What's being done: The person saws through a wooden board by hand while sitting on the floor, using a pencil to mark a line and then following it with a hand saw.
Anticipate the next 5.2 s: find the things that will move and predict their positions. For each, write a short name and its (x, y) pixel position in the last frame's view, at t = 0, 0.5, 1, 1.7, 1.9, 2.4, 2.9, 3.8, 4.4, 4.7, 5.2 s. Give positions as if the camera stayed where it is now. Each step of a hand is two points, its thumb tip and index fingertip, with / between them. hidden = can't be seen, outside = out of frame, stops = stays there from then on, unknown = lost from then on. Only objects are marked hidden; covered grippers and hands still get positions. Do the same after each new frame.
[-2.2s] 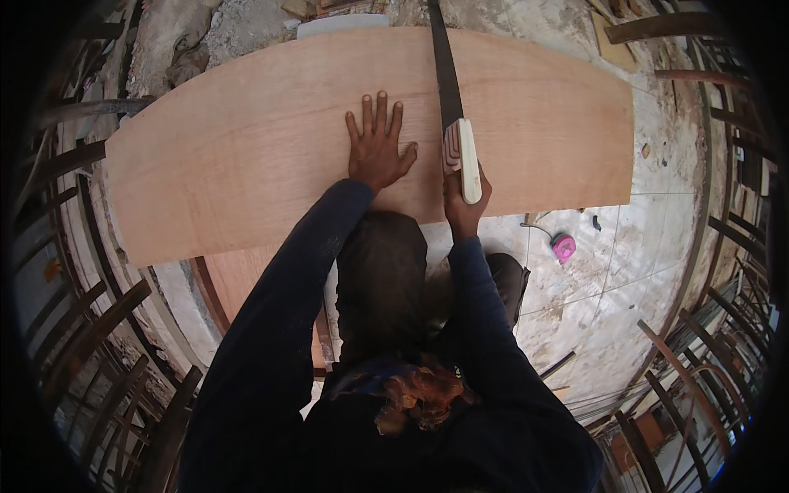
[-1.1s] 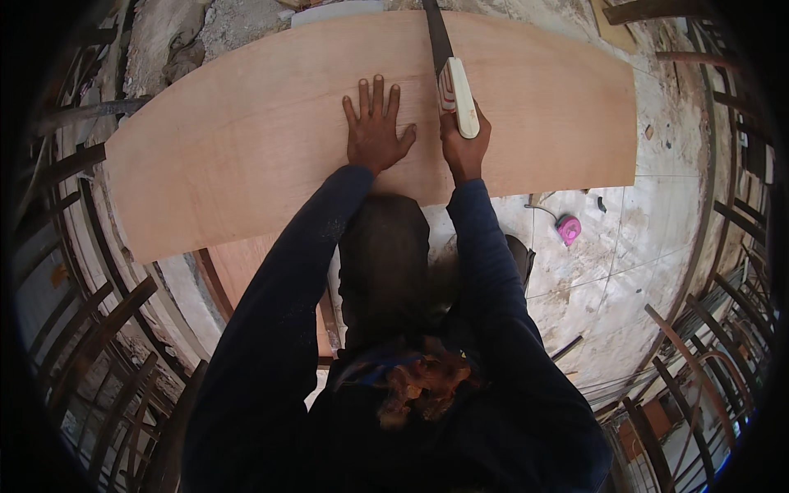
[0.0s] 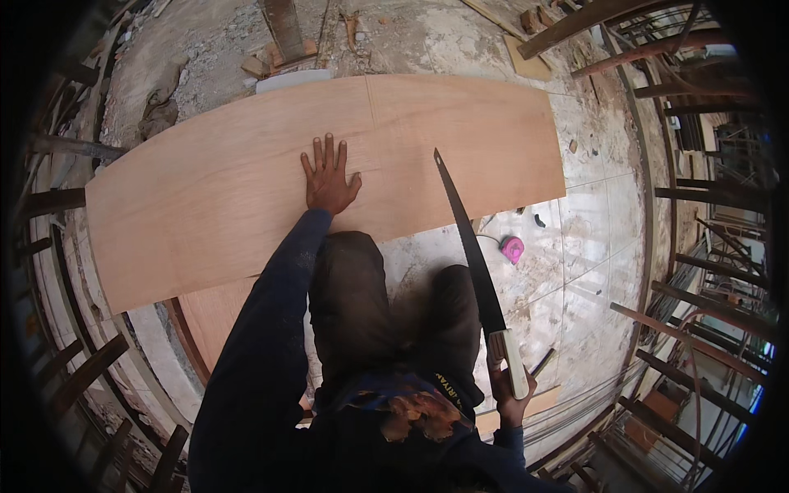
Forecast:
hand saw with white handle: (478, 271) (516, 328) (552, 279) (556, 295) (534, 303) (507, 332) (533, 301) (481, 270) (473, 244) (489, 238) (502, 212)
large plywood board: (333, 166) (333, 162) (362, 164) (407, 158) (426, 183) (375, 218) (374, 181) (362, 190) (350, 200) (365, 197) (373, 195)
left hand: (358, 174)/(343, 141) (358, 167)/(342, 136) (361, 105)/(337, 85) (385, 101)/(345, 57) (426, 135)/(378, 70) (427, 182)/(402, 94) (387, 142)/(352, 73) (389, 163)/(354, 77) (386, 158)/(336, 96) (401, 164)/(353, 96) (401, 170)/(355, 99)
right hand: (499, 370)/(501, 364) (541, 384)/(545, 366) (584, 334)/(584, 317) (563, 345)/(566, 325) (535, 353)/(541, 333) (501, 378)/(504, 367) (504, 388)/(512, 375) (462, 345)/(487, 315) (459, 335)/(482, 307) (466, 328)/(494, 298) (468, 314)/(493, 281)

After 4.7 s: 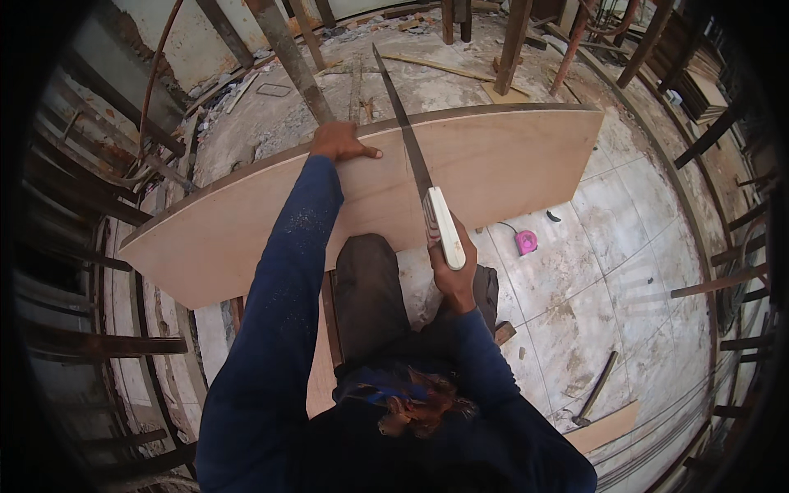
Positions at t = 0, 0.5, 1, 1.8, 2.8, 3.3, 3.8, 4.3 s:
hand saw with white handle: (417, 160) (414, 140) (414, 114) (432, 228) (435, 228) (432, 226) (436, 236) (430, 231)
right hand: (437, 247)/(447, 211) (431, 228)/(440, 197) (431, 202)/(439, 172) (455, 314)/(464, 291) (457, 306)/(465, 280) (457, 310)/(463, 284) (457, 320)/(466, 296) (455, 315)/(463, 289)

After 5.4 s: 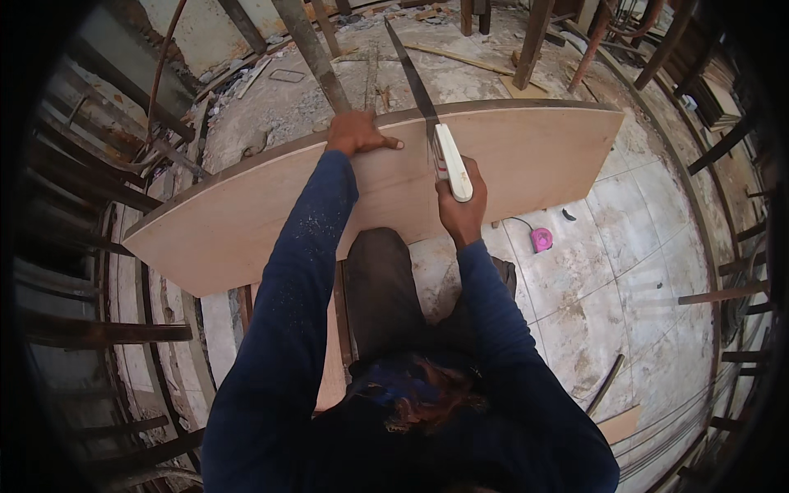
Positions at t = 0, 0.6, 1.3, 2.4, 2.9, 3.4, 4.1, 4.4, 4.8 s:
hand saw with white handle: (429, 113) (415, 104) (445, 224) (446, 228) (446, 229) (447, 232) (419, 104) (449, 231) (426, 182)
large plywood board: (380, 179) (375, 185) (364, 180) (366, 183) (363, 183) (367, 183) (381, 185) (367, 184) (364, 187)
left hand: (394, 147)/(363, 118) (392, 153)/(361, 125) (376, 144)/(347, 120) (380, 150)/(350, 123) (379, 150)/(349, 122) (380, 147)/(352, 120) (395, 156)/(364, 123) (377, 143)/(350, 119) (376, 147)/(349, 122)
right hand: (446, 199)/(454, 173) (436, 177)/(443, 155) (470, 306)/(477, 278) (470, 307)/(477, 280) (471, 304)/(479, 278) (470, 313)/(477, 290) (441, 181)/(450, 166) (472, 312)/(479, 293) (453, 257)/(460, 238)

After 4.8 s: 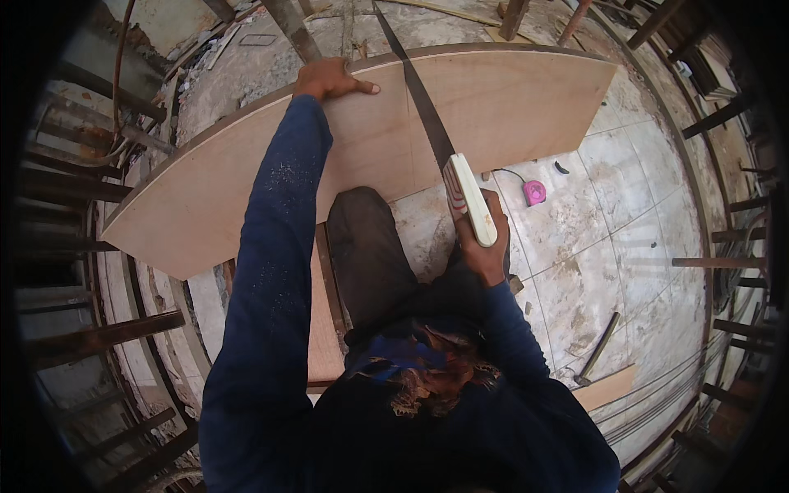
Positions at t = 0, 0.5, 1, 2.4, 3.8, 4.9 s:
hand saw with white handle: (435, 129) (429, 123) (428, 116) (413, 37) (424, 85) (429, 105)
left hand: (377, 92)/(346, 67) (378, 95)/(344, 67) (379, 93)/(348, 67) (379, 100)/(339, 73) (373, 82)/(332, 67) (368, 90)/(326, 67)
right hand: (464, 212)/(472, 192) (458, 204)/(466, 183) (456, 201)/(464, 179) (419, 102)/(436, 72) (452, 171)/(459, 140) (455, 188)/(461, 152)

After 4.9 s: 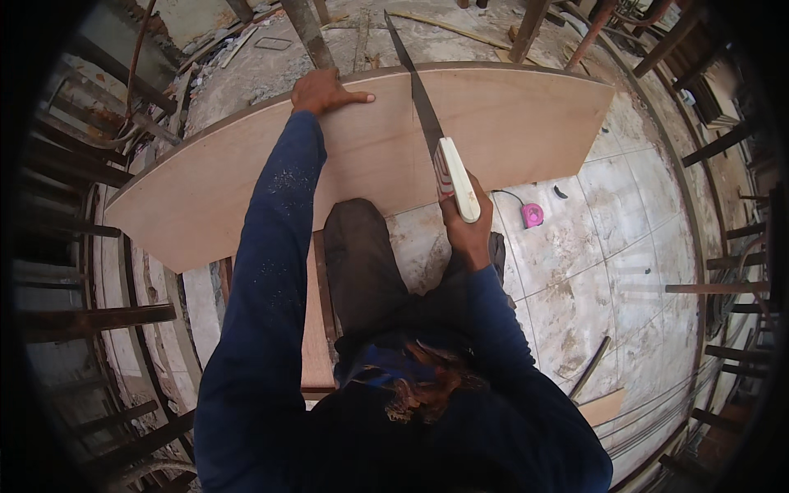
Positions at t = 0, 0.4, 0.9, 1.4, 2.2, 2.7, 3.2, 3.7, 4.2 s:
hand saw with white handle: (430, 122) (425, 80) (428, 77) (434, 120) (434, 153) (451, 202) (457, 208) (427, 131) (422, 114)
large plywood board: (364, 145) (372, 144) (382, 145) (376, 149) (363, 147) (350, 147) (355, 149) (351, 157) (368, 147)
left hand: (372, 104)/(333, 79) (381, 107)/(340, 83) (386, 109)/(345, 82) (378, 106)/(337, 85) (375, 96)/(339, 76) (369, 96)/(332, 75) (368, 94)/(327, 81) (380, 107)/(337, 88) (380, 108)/(349, 78)
right hand: (450, 204)/(458, 169) (439, 147)/(447, 121) (439, 133)/(442, 119) (451, 190)/(455, 166) (466, 222)/(469, 199) (479, 276)/(483, 251) (485, 286)/(489, 257) (443, 179)/(447, 163) (430, 168)/(438, 139)

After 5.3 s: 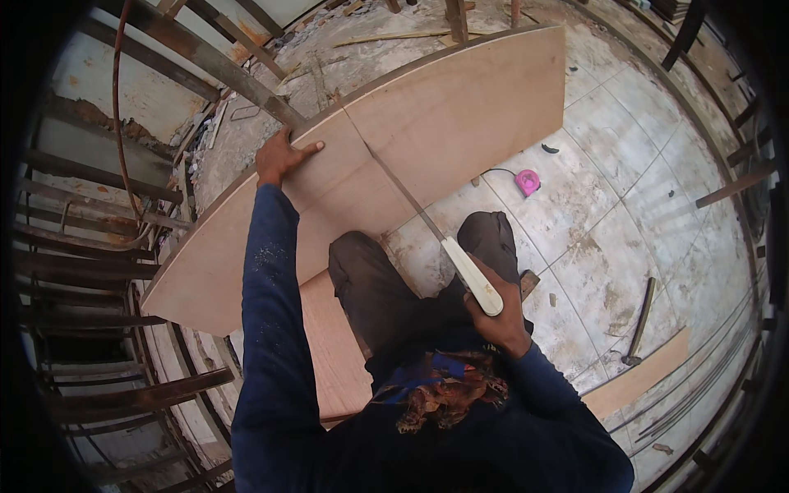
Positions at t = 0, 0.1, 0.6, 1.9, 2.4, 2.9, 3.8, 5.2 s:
hand saw with white handle: (428, 222) (411, 200) (424, 203) (396, 179) (395, 181) (399, 186) (392, 151) (399, 169)
left hand: (325, 146)/(291, 132) (333, 149)/(297, 134) (328, 142)/(294, 129) (328, 138)/(294, 125) (330, 138)/(295, 123) (331, 140)/(296, 124) (342, 139)/(306, 120) (338, 134)/(305, 117)
right hand: (472, 297)/(469, 255) (448, 253)/(443, 214) (460, 266)/(455, 230) (431, 227)/(426, 196) (433, 225)/(428, 194) (438, 235)/(432, 203) (417, 189)/(413, 163) (456, 240)/(461, 218)

